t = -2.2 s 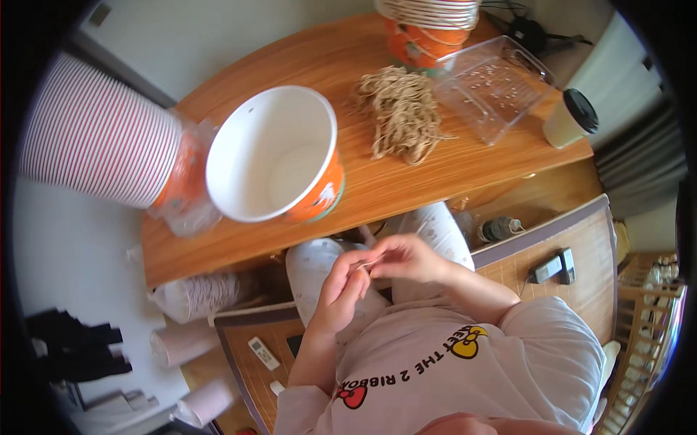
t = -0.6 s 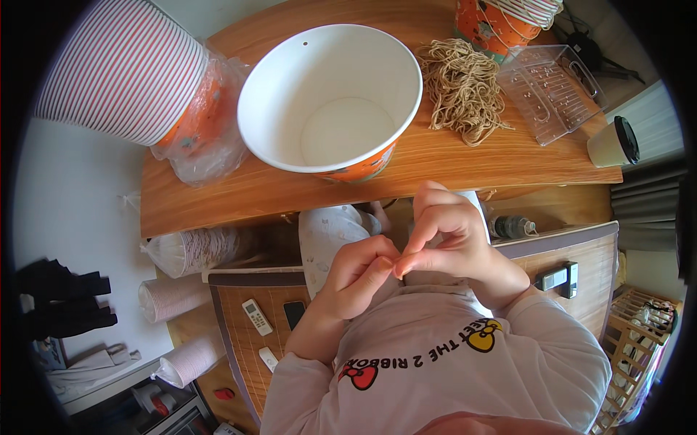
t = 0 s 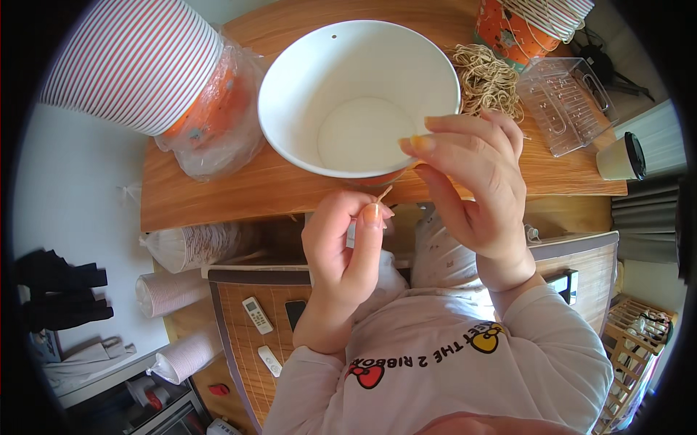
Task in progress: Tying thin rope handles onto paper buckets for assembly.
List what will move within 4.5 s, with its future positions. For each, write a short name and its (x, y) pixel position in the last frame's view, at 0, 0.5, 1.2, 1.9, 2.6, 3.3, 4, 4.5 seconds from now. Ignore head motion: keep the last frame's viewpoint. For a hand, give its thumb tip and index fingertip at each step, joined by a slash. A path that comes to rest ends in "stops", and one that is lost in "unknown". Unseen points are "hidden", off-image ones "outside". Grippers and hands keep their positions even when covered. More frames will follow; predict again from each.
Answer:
orange paper bucket with white interior: (359, 102) (367, 118) stops
thin tan rope piece: (381, 197) (360, 209) (370, 216) (380, 224) (392, 224) (396, 229) (397, 220) (400, 224)
left hand: (372, 207)/(379, 214) (352, 214)/(359, 218) (369, 207)/(365, 210) (352, 242)/(373, 212) (388, 231)/(395, 216) (391, 242)/(387, 232) (391, 240)/(384, 227) (400, 253)/(398, 222)
right hand: (426, 167)/(420, 144) (403, 202)/(398, 182) (389, 214)/(346, 190) (412, 275)/(423, 289) (401, 251)/(405, 230) (401, 281)/(398, 274) (410, 248)/(420, 239) (415, 250)/(418, 241)

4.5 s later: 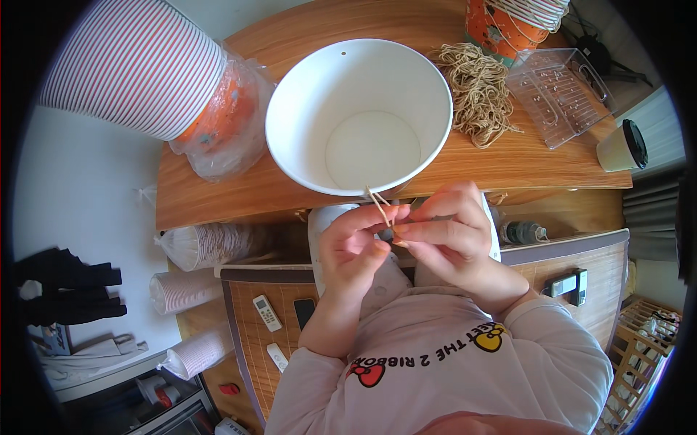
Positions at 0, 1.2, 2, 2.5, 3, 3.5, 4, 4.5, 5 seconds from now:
orange paper bucket with white interior: (359, 119) (359, 118) (352, 125) (354, 132) (352, 134) (356, 133) stops
thin tan rope piece: (386, 214) (380, 214) (359, 219) (355, 231) (355, 229) (361, 227) (359, 217) (361, 224) (358, 225)
left hand: (386, 242)/(383, 213) (382, 234)/(375, 226) (361, 242)/(334, 240) (353, 240)/(339, 241) (349, 247)/(344, 246) (356, 247)/(346, 242) stops
right hand: (402, 241)/(402, 230) (385, 244)/(392, 228) (368, 263)/(348, 244) (374, 272)/(377, 261) (366, 254)/(361, 248) (371, 251)/(375, 243) (375, 245)/(390, 244) stops

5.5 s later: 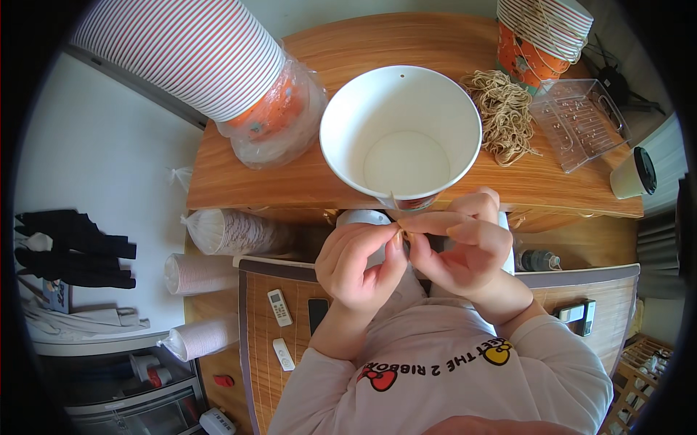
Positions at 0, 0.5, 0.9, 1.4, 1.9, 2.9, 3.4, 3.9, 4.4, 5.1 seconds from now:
thin tan rope piece: (396, 217) (404, 225) (408, 218) (406, 217) (407, 217) (413, 225) (410, 221) (410, 223) (412, 230) (413, 229)
left hand: (394, 231)/(388, 227) (399, 229)/(395, 227) (403, 230)/(403, 226) (405, 230)/(400, 232) (410, 232)/(406, 231) (405, 236)/(409, 222) (410, 227)/(410, 218) (409, 230)/(410, 221) (411, 230)/(412, 231) (410, 237)/(414, 233)
right hand: (408, 233)/(441, 233) (416, 236)/(455, 217) (423, 235)/(461, 225) (425, 237)/(460, 215) (424, 243)/(460, 212) (429, 230)/(453, 208) (421, 226)/(446, 211) (427, 241)/(452, 221) (428, 254)/(456, 234) (428, 251)/(448, 228)

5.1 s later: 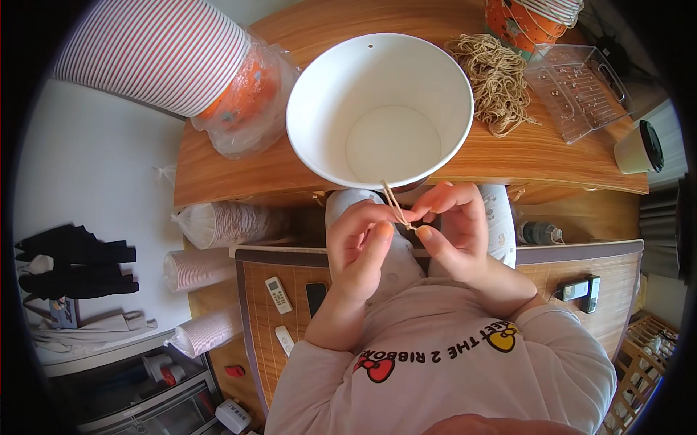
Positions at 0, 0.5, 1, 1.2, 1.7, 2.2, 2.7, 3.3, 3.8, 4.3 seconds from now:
orange paper bucket with white interior: (380, 112) (380, 112) (385, 115) (392, 117) (420, 197) (432, 263) (423, 185) (464, 94) (440, 103) (425, 118)
thin tan rope piece: (399, 212) (399, 209) (402, 242) (401, 252) (454, 258) (434, 250) (447, 167) (472, 175) (451, 173) (444, 191)
left hand: (395, 222)/(399, 217) (410, 226)/(413, 221) (387, 212)/(392, 202) (379, 213)/(382, 206) (348, 277)/(341, 280) (316, 272)/(327, 277) (306, 283)/(329, 286) (459, 264)/(480, 256) (368, 219)/(388, 226) (305, 216)/(311, 232)
right hand: (418, 235)/(438, 209) (411, 250)/(415, 245) (411, 275)/(415, 274) (420, 288)/(425, 285) (558, 209)/(536, 206) (560, 206)/(538, 219) (550, 249)/(528, 244) (456, 259)/(461, 250) (438, 262)/(445, 255) (434, 277)/(441, 264)

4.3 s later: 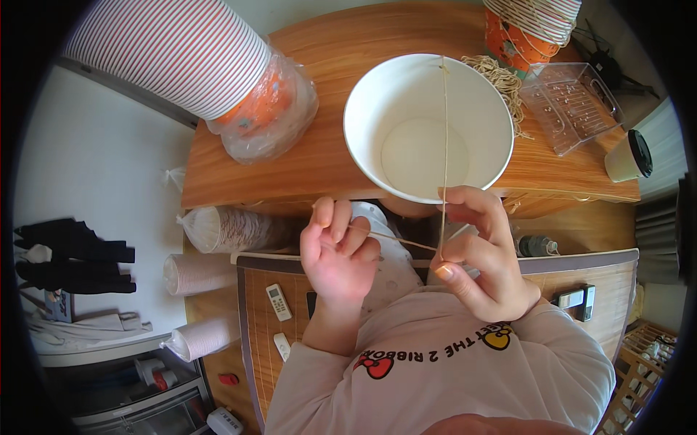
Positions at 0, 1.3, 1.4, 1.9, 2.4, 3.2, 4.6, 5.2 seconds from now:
thin tan rope piece: (444, 196) (495, 167) (495, 167) (498, 168) (500, 167) (502, 165) (497, 166) (496, 165)
left hand: (317, 217)/(322, 232) (428, 265)/(428, 259) (429, 268)/(428, 258) (422, 269)/(419, 256) (395, 236)/(390, 233) (395, 208)/(389, 207) (408, 259)/(403, 257) (411, 259)/(407, 259)
right hand: (436, 272)/(442, 260) (433, 272)/(430, 243) (435, 271)/(438, 243) (430, 280)/(455, 246) (419, 286)/(446, 247) (417, 284)/(451, 244) (424, 267)/(432, 256) (427, 253)/(429, 244)

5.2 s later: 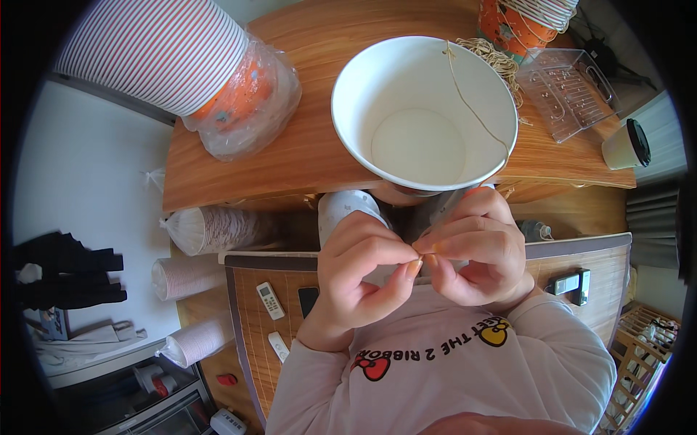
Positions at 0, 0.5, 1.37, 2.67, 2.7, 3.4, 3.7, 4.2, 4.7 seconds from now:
thin tan rope piece: (506, 156) (508, 153) (509, 155) (506, 154) (506, 154) (490, 131) (490, 133) (495, 138) (497, 143)
left hand: (415, 258)/(411, 258) (411, 260)/(404, 261) (393, 222)/(387, 224) (389, 191)/(387, 191) (388, 191)/(386, 191) (394, 189)/(388, 192) (397, 196)/(389, 199) (400, 214)/(380, 204) (393, 212)/(404, 202)
right hand: (433, 252)/(437, 244) (429, 257)/(421, 251) (458, 267)/(466, 262) (457, 255)/(468, 246) (456, 255)/(467, 245) (443, 207)/(406, 175) (418, 207)/(399, 174) (428, 221)/(411, 184) (429, 255)/(422, 251)

